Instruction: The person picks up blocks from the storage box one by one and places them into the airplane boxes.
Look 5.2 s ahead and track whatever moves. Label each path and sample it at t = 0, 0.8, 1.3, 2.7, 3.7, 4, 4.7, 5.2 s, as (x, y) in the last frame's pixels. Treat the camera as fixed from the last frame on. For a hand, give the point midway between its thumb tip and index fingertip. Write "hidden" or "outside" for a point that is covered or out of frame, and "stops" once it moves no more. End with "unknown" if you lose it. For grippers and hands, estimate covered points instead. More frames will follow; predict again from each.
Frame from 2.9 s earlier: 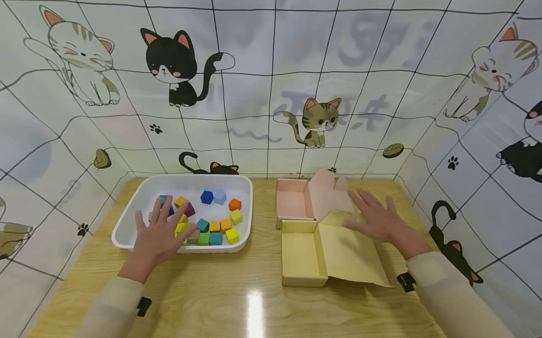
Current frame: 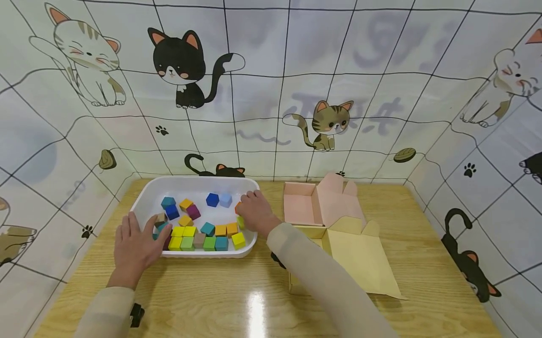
lime green cube: (240, 222) (242, 209) (271, 189) (286, 194) (286, 197) stops
right hand: (245, 217) (251, 206) (280, 189) (294, 193) (293, 195) (294, 192) (249, 211) (235, 227)

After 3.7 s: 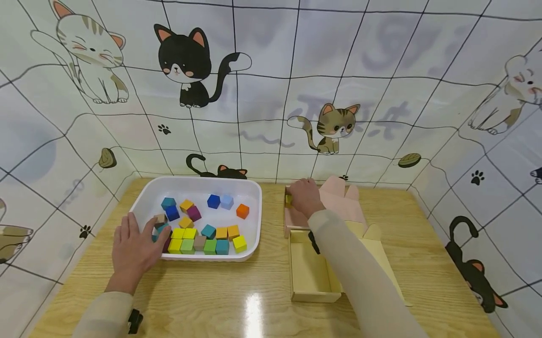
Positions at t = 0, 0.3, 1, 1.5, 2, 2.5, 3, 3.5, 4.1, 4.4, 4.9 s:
amber cube: (233, 232) (233, 232) (233, 232) (233, 232) (233, 231) (233, 232) (235, 228) (245, 204) (288, 191) (299, 192) (300, 199)
right hand: (296, 198) (297, 195) (252, 214) (237, 230) (237, 232) (236, 233) (240, 227) (253, 207) (295, 193) (308, 197) (309, 200)

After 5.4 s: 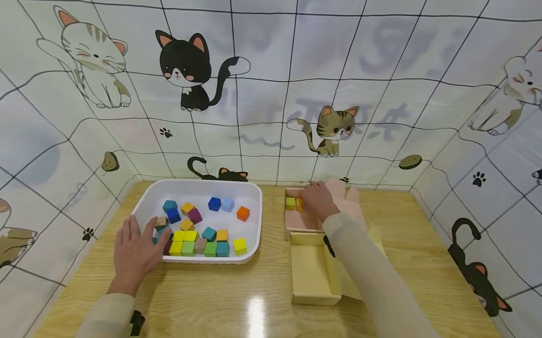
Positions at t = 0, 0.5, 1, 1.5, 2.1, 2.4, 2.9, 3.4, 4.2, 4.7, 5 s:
red-orange cube: (243, 214) (243, 214) (243, 214) (243, 214) (243, 214) (241, 213) (240, 215) (240, 216) (247, 199) (264, 190) (285, 187)
right hand: (307, 204) (305, 203) (299, 195) (269, 199) (251, 215) (248, 215) (247, 214) (247, 213) (255, 200) (272, 190) (291, 189)

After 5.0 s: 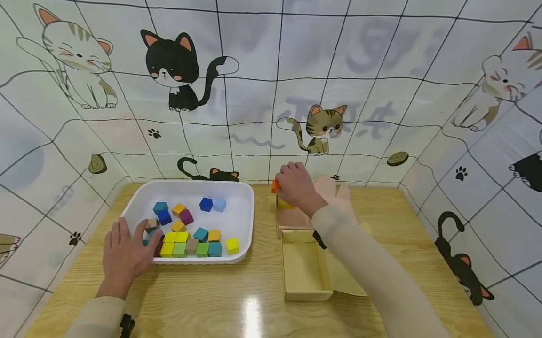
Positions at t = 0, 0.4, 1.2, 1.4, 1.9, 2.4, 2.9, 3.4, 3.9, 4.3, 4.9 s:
red-orange cube: (275, 186) (297, 189) (300, 199) (299, 200) stops
right hand: (282, 187) (304, 191) (307, 201) (307, 202) (306, 202) (306, 200) (288, 198) (254, 212) (234, 235) (232, 244) (232, 247)

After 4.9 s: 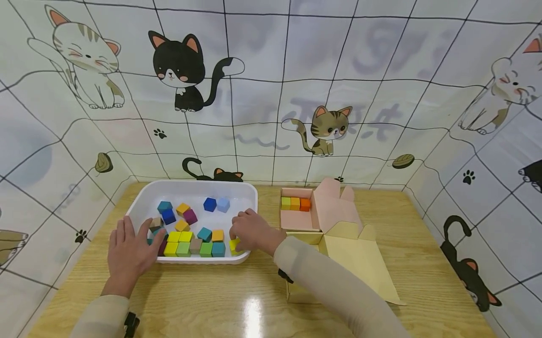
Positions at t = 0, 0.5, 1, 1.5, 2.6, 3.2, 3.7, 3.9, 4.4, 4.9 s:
yellow cube: (235, 245) (233, 244) (233, 241) (246, 216) (287, 203) (287, 207) stops
right hand: (236, 247) (235, 246) (236, 243) (248, 216) (292, 203) (291, 207) (289, 208) (289, 209) (289, 212) (289, 203)

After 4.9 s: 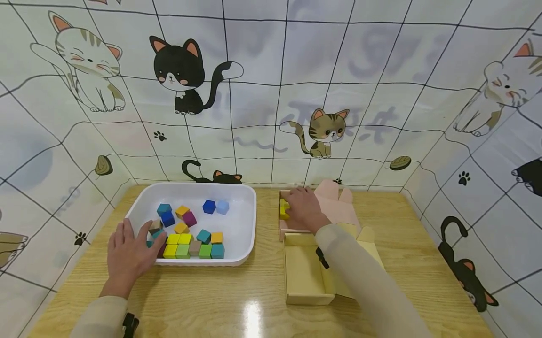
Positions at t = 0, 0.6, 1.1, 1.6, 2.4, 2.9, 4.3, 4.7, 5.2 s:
light blue cube: (222, 207) (222, 207) (222, 207) (222, 207) (222, 207) (237, 218) hidden (232, 201) (262, 195)
white plastic storage tray: (188, 224) (188, 224) (195, 231) (203, 237) stops
left hand: (160, 229) (161, 230) (169, 238) (173, 242) (169, 232) stops
right hand: (288, 204) (290, 203) (286, 205) (268, 210) (247, 217) (243, 217) (238, 216) (238, 210) (266, 195)

